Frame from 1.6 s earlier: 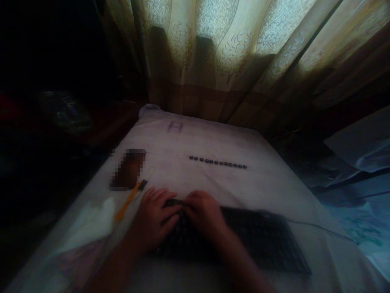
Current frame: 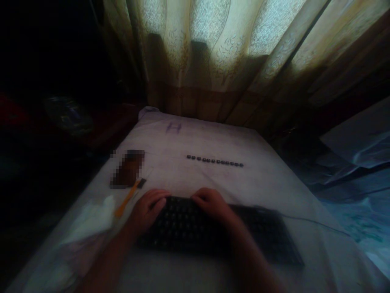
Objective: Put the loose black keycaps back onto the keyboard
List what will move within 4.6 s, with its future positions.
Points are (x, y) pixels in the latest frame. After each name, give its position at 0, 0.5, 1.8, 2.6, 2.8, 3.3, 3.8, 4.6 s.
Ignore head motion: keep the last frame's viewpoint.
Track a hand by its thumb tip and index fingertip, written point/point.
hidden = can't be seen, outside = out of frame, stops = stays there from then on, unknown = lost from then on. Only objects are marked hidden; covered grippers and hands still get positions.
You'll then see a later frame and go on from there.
black keycap: (189, 156) (189, 156) (189, 156) (191, 167) (193, 197) (189, 209) stops
left hand: (163, 199)/(170, 196) (167, 199)/(171, 200) (152, 172)/(156, 168) (153, 170)/(158, 167) (153, 171)/(159, 168) (175, 194)/(177, 182) (185, 211)/(190, 196) (184, 212)/(189, 194)
right hand: (194, 198)/(191, 203) (197, 204)/(195, 213) (204, 166)/(202, 170) (191, 169)/(188, 167) (195, 200)/(190, 197) (191, 212)/(185, 211) (188, 212)/(184, 212) (192, 210)/(187, 212)

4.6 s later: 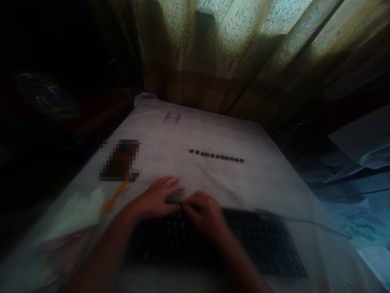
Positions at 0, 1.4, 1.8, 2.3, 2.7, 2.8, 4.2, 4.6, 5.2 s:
black keycap: (191, 151) (191, 151) (191, 151) (191, 151) (191, 151) (191, 151) (192, 199) stops
left hand: (178, 208)/(185, 189) (176, 207)/(181, 186) (172, 182)/(174, 175) (161, 171)/(165, 170) (159, 170)/(163, 170) (159, 170)/(163, 169) (169, 184)/(171, 175) (179, 197)/(183, 181) (180, 198)/(183, 183)
right hand: (186, 207)/(182, 209) (191, 204)/(188, 203) (191, 205)/(186, 206) (190, 194)/(186, 199) (200, 155)/(197, 154) (199, 153)/(195, 150) (194, 203)/(189, 203) (193, 201)/(190, 204) (194, 201)/(192, 205)

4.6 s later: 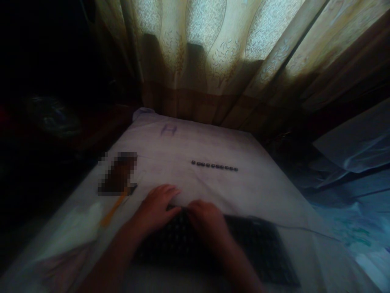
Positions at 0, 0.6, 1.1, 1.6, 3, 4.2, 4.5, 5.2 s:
black keycap: (193, 163) (193, 163) (193, 163) (193, 163) (193, 163) (196, 203) (193, 209) (191, 210)
left hand: (176, 208)/(180, 191) (178, 209)/(180, 194) (181, 209)/(183, 194) (180, 210)/(183, 194) (153, 181)/(156, 186) (154, 181)/(155, 183) (158, 186)/(160, 186) (185, 232)/(191, 217)
right hand: (190, 212)/(187, 215) (191, 212)/(189, 217) (189, 212)/(185, 215) (191, 211)/(184, 211) (200, 167)/(198, 170) (198, 205)/(193, 202) (196, 214)/(191, 212) (193, 214)/(189, 213)

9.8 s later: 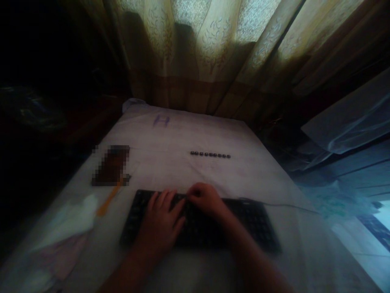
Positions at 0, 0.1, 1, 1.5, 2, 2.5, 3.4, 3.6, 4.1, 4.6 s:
black keycap: (193, 153) (193, 153) (193, 153) (193, 153) (192, 152) (194, 176) (192, 196) stops
right hand: (191, 197)/(186, 197) (191, 197)/(186, 197) (192, 187)/(188, 188) (199, 154)/(195, 152) (193, 152)/(191, 153) (196, 179)/(193, 177) (194, 199)/(189, 200) (194, 199)/(188, 199) (194, 199)/(188, 200) (194, 203)/(188, 200)

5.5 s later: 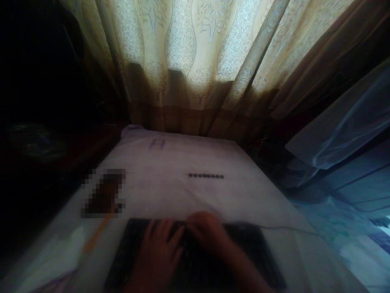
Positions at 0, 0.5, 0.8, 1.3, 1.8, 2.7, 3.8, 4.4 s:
black keycap: (191, 175) (191, 175) (191, 175) (190, 176) (194, 222) (193, 225) stops
left hand: (174, 244)/(184, 228) (173, 244)/(184, 227) (174, 244)/(184, 227) (174, 244)/(184, 227) (175, 244)/(184, 228) (186, 244)/(193, 229) (186, 241)/(192, 230) (185, 241)/(192, 230)
right hand: (189, 226)/(185, 230) (197, 178)/(194, 177) (192, 175)/(191, 173) (192, 178)/(189, 178) (198, 226)/(192, 223) (195, 228)/(190, 229) (194, 229)/(191, 229) (194, 226)/(191, 226)

